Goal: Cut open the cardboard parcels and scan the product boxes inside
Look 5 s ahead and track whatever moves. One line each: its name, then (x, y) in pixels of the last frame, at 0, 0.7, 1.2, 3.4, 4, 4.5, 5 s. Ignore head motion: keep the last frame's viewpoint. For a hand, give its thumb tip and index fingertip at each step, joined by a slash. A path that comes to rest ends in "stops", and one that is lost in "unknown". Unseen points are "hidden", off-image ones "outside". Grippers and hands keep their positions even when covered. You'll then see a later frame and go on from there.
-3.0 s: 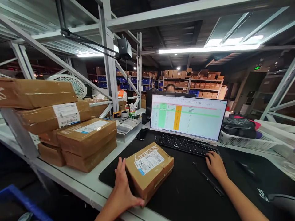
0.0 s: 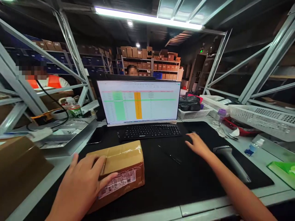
brown cardboard parcel with white label: (115, 172) (111, 175) (109, 176) (105, 185) (109, 182) (112, 179) (109, 180)
slim black utility knife: (171, 156) (171, 156) (171, 156) hidden (112, 140) (121, 143) (119, 145)
left hand: (116, 172)/(105, 159) (120, 186)/(105, 163) (119, 187)/(107, 165) (101, 187)/(104, 187) (126, 192)/(110, 172) (128, 191)/(111, 172) (120, 190)/(110, 184)
right hand: (190, 140)/(191, 135) (170, 136)/(169, 135) (167, 137)/(166, 132) unknown

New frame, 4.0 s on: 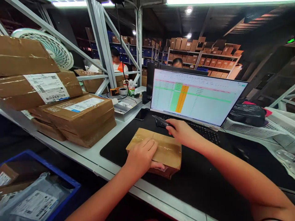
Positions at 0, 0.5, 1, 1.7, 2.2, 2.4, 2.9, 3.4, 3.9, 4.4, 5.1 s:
brown cardboard parcel with white label: (156, 152) (156, 151) (155, 151) (153, 152) (159, 151) (159, 151) (159, 153) (158, 153) (159, 161) (155, 155) (146, 153)
pale blue product box: hidden hidden hidden hidden hidden hidden hidden (159, 151) (159, 151) (159, 151) (146, 137)
slim black utility knife: (161, 122) (166, 127) (165, 128) (150, 136) (158, 135) (161, 134) (168, 133) (170, 129) (173, 131) (188, 156) (214, 139)
left hand: (168, 167)/(157, 146) (168, 168)/(157, 146) (163, 163)/(157, 154) (162, 163)/(155, 157) (159, 163)/(155, 140) (160, 165)/(153, 143) (158, 167)/(153, 149) (157, 161)/(147, 161) (160, 157)/(155, 151) (164, 140)/(160, 137) (148, 130)/(145, 127)
right hand: (167, 128)/(164, 129) (166, 146)/(163, 130) (165, 138)/(162, 128) (156, 137)/(159, 141) unknown

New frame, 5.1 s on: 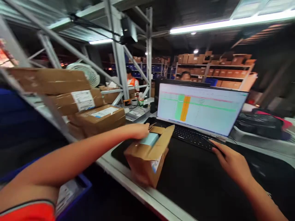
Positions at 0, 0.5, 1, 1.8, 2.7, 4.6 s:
brown cardboard parcel with white label: (148, 155) (152, 156) (150, 154) (147, 153) (154, 156) (133, 130)
pale blue product box: (149, 139) (151, 144) (149, 142) (146, 140) (148, 149) (203, 175)
slim black utility knife: (213, 145) (159, 171) (187, 157) hidden hidden hidden
left hand: (151, 134)/(149, 131) (152, 138)/(147, 139) unknown
right hand: (213, 148)/(209, 139) (176, 181)/(159, 167) (193, 165)/(187, 156) (191, 143)/(187, 138) (162, 164)/(164, 165) (218, 168)/(219, 166)

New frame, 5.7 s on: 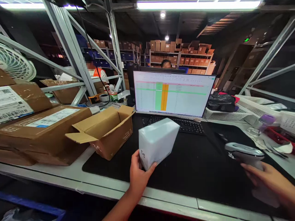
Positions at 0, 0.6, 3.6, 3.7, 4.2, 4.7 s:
gray handheld barcode scanner: (249, 161) (200, 172) hidden hidden hidden hidden
right hand: (239, 160)/(247, 173) (198, 184)/(199, 186) unknown

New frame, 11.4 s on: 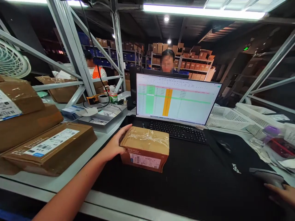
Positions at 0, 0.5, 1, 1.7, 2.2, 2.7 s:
brown cardboard parcel with wrinkled tape: (145, 149) (148, 155) (152, 153) (151, 151) (149, 155) (146, 156)
slim black utility knife: (212, 149) hidden hidden hidden (215, 150) (181, 132)
left hand: (125, 150)/(132, 126) (125, 144)/(138, 125) (136, 155)/(152, 141) (159, 165)/(153, 144) (164, 169)/(154, 151) (156, 170)/(149, 160)

